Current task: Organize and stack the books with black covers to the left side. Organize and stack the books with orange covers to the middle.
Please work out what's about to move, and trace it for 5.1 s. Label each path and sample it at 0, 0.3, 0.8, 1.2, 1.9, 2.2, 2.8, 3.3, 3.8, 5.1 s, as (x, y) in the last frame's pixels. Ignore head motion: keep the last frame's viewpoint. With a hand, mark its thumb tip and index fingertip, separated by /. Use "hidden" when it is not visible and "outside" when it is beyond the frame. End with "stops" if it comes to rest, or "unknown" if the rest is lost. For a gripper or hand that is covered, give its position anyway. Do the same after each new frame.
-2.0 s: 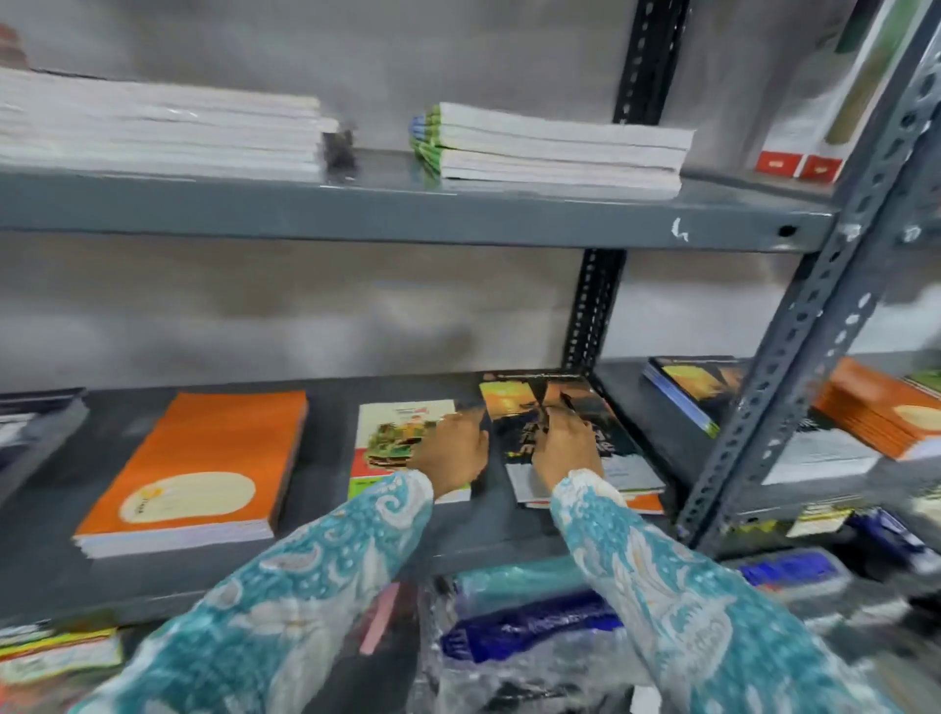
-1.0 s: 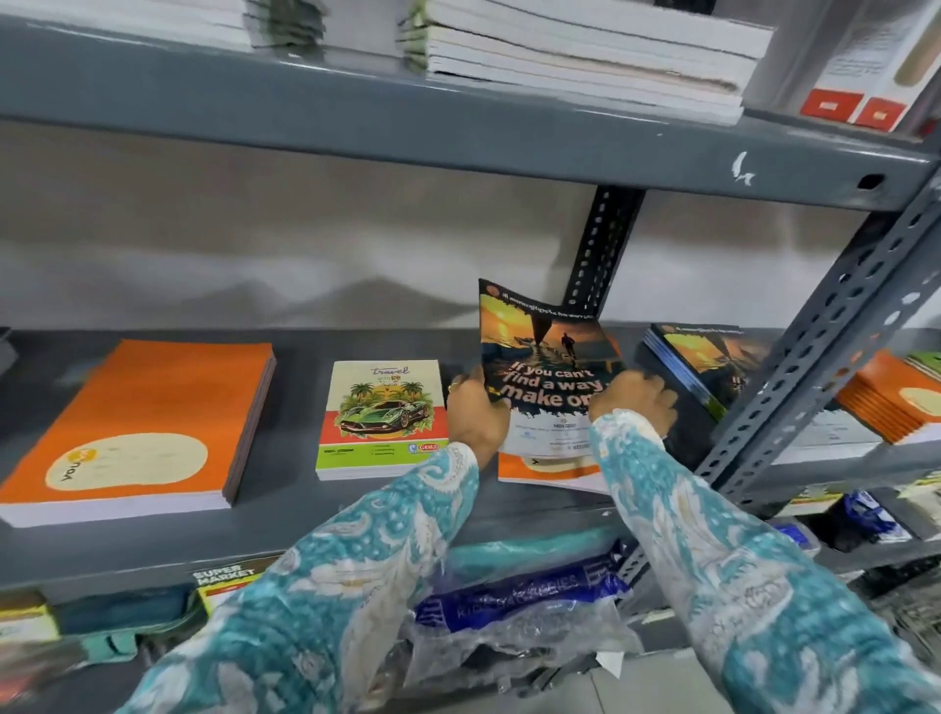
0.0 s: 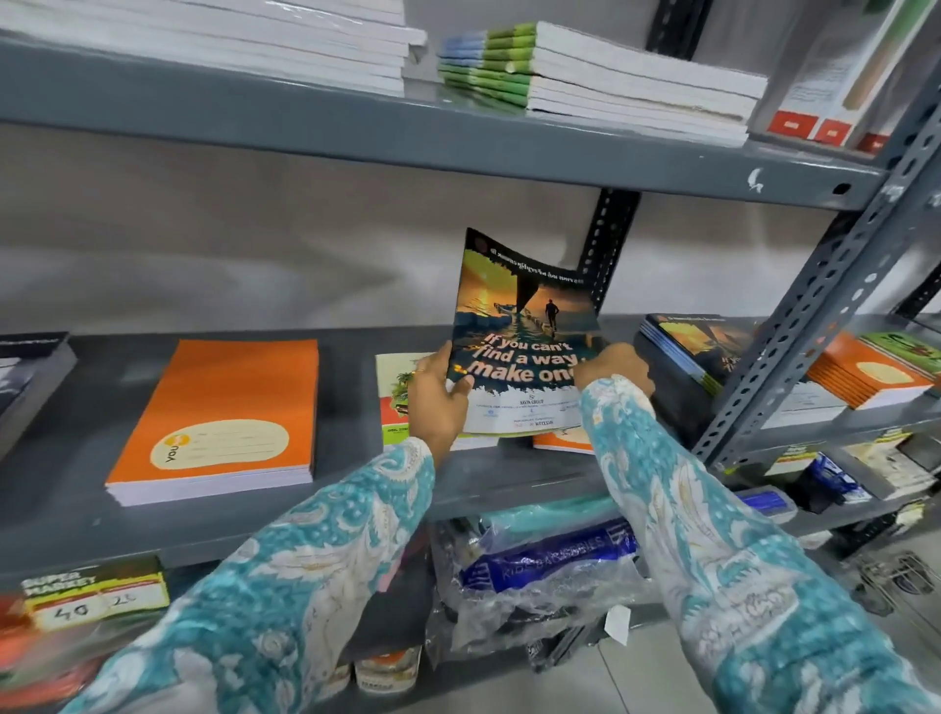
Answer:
black book with sunset cover and 'make one' slogan: (522, 339) (309, 335) (77, 350) outside outside outside outside stops
orange notebook with oval label: (563, 439) (563, 439) (563, 439) (563, 439) (563, 439) (563, 439) (563, 439) (580, 394) (523, 356) (222, 405)
left hand: (454, 379)/(439, 344) (240, 366)/(247, 344) (38, 407)/(38, 409) outside outside outside (413, 371)/(432, 362) (545, 415)/(541, 419) (456, 372)/(454, 363) (476, 390)/(492, 376)

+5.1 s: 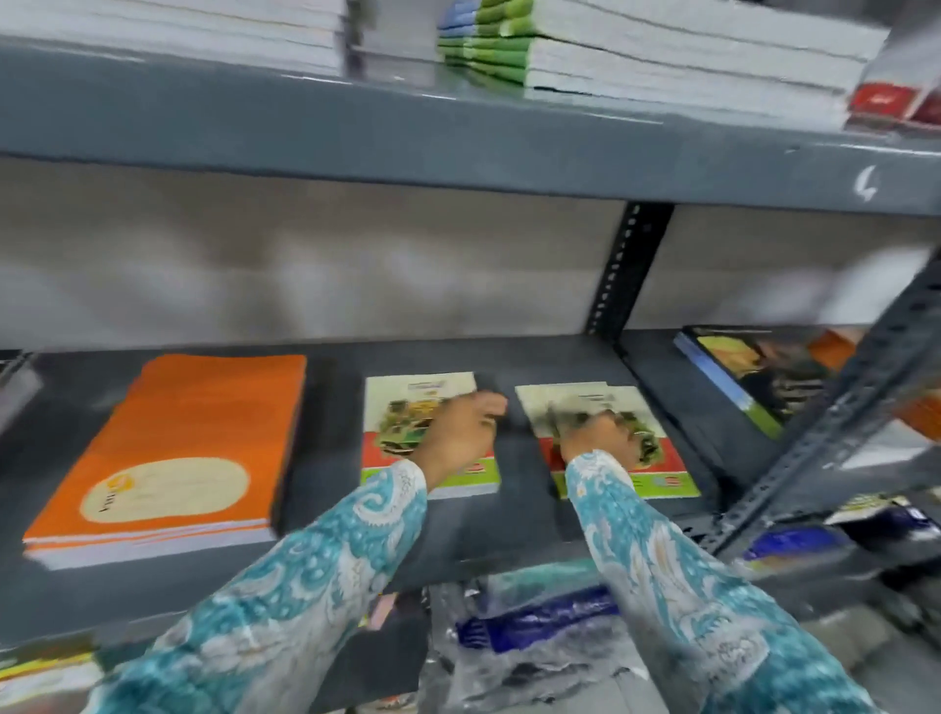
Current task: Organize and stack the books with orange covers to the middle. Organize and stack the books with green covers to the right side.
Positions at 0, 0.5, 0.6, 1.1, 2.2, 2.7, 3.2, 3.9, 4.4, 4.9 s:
green car-cover travel notebook: (625, 439) (619, 429) (609, 407) (430, 418) (425, 458) (425, 458) hidden hidden hidden hidden
green car-cover travel notebook: (544, 420) (544, 420) (544, 420) (544, 420) (556, 402) (416, 416) (423, 419) (428, 420) stops
left hand: (478, 430)/(499, 411) (569, 423)/(577, 425) (557, 406)/(570, 404) (368, 428)/(364, 408) (546, 420)/(554, 378) (358, 455)/(375, 420) (374, 432)/(381, 422) (418, 472)/(418, 433) (412, 487)/(385, 434) (408, 489)/(379, 436)
right hand: (570, 418)/(601, 425) (643, 438)/(659, 431) (630, 422)/(640, 415) (468, 426)/(472, 416) (586, 427)/(605, 424) (449, 452)/(464, 429) (471, 449)/(475, 431) (434, 489)/(457, 469) (458, 477)/(481, 441) (459, 480)/(487, 444)

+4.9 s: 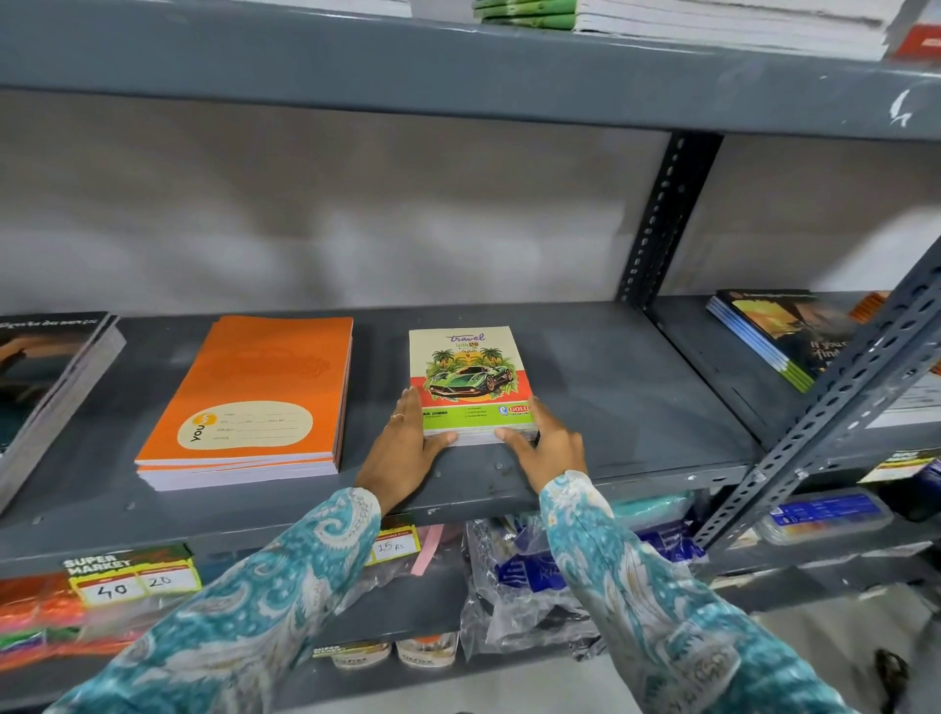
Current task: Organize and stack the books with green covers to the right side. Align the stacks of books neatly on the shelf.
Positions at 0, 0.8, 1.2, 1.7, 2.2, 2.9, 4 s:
black book with sunset cover and 'make one' slogan: (26, 386) (26, 386) (26, 386) (26, 386) (26, 386) (26, 386) (96, 405)
orange notebook with oval label: (260, 387) (260, 387) (270, 383) (262, 386) (254, 388) (252, 383) (207, 396)
left hand: (453, 434)/(425, 388) (352, 407)/(350, 386) (176, 431)/(171, 411) (161, 443)/(185, 434) (199, 453)/(203, 432) (216, 454)/(237, 444) outside
right hand: (499, 427)/(524, 396) (382, 399)/(396, 398) (291, 453)/(303, 413) (298, 454)/(330, 404) (284, 474)/(293, 429) (285, 459)/(282, 440) outside

